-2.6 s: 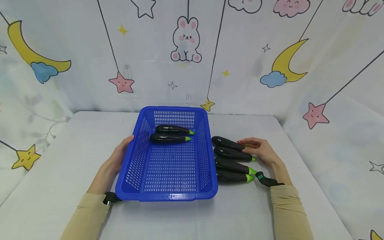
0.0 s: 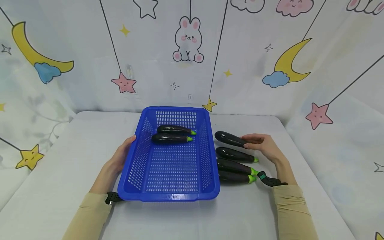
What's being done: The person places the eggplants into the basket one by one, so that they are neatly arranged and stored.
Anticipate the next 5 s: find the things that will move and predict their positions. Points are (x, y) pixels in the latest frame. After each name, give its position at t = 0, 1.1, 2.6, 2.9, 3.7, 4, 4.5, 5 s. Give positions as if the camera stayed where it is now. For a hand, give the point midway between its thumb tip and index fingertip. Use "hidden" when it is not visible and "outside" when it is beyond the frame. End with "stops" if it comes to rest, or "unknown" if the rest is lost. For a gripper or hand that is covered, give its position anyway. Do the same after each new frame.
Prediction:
dark purple eggplant with green stem: (232, 139) (230, 134) (197, 132) (197, 132) (194, 132) (192, 131) (181, 123) (171, 118)
right hand: (245, 142) (246, 136) (211, 132) (210, 131) (207, 131) (204, 129) (195, 121) (184, 117)

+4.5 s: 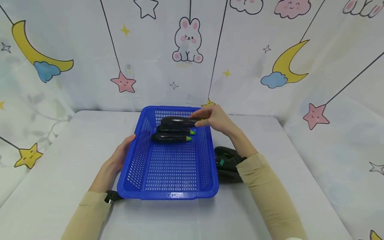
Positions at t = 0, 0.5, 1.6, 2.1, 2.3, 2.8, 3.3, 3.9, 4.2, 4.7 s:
dark purple eggplant with green stem: (180, 123) (170, 118) (165, 132) (164, 134) (164, 137) (165, 138) (167, 144) stops
right hand: (194, 120) (183, 117) (175, 130) (175, 134) (175, 136) (176, 138) (177, 141) (178, 144) stops

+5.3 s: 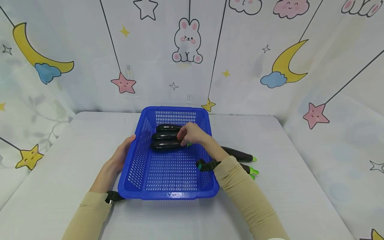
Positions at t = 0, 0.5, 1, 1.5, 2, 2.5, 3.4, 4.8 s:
right hand: (181, 142) (180, 142) (177, 133) (185, 126) (195, 122) (210, 122) (233, 137) (245, 152)

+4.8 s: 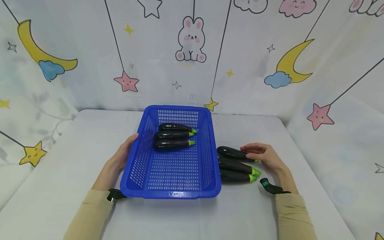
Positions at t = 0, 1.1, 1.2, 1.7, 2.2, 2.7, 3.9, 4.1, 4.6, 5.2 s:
dark purple eggplant with green stem: (236, 153) (234, 154) (234, 154) (234, 155) (232, 154) (232, 153) (234, 146) (235, 145) (234, 142) (233, 141)
right hand: (248, 152) (243, 154) (243, 154) (243, 155) (241, 155) (241, 154) (245, 147) (245, 145) (246, 143) (246, 142)

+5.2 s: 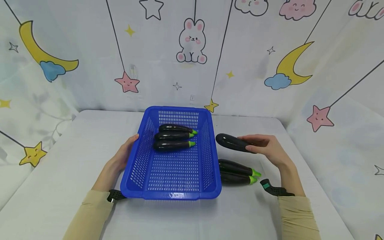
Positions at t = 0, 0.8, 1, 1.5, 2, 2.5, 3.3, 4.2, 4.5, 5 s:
dark purple eggplant with green stem: (234, 143) (230, 144) (228, 145) (222, 144) (212, 143) (199, 138) (184, 133) (168, 135) (165, 137) (167, 142)
right hand: (246, 143) (243, 144) (239, 145) (232, 144) (223, 144) (212, 138) (194, 130) (174, 132) (172, 135) (173, 141)

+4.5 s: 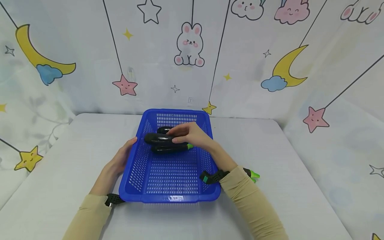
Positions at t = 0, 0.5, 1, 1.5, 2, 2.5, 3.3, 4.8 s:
dark purple eggplant with green stem: (164, 139) (166, 145) (166, 151) (169, 156) (170, 158) stops
right hand: (170, 137) (171, 143) (171, 150) (174, 155) (177, 157) (176, 156) (175, 155) (194, 140)

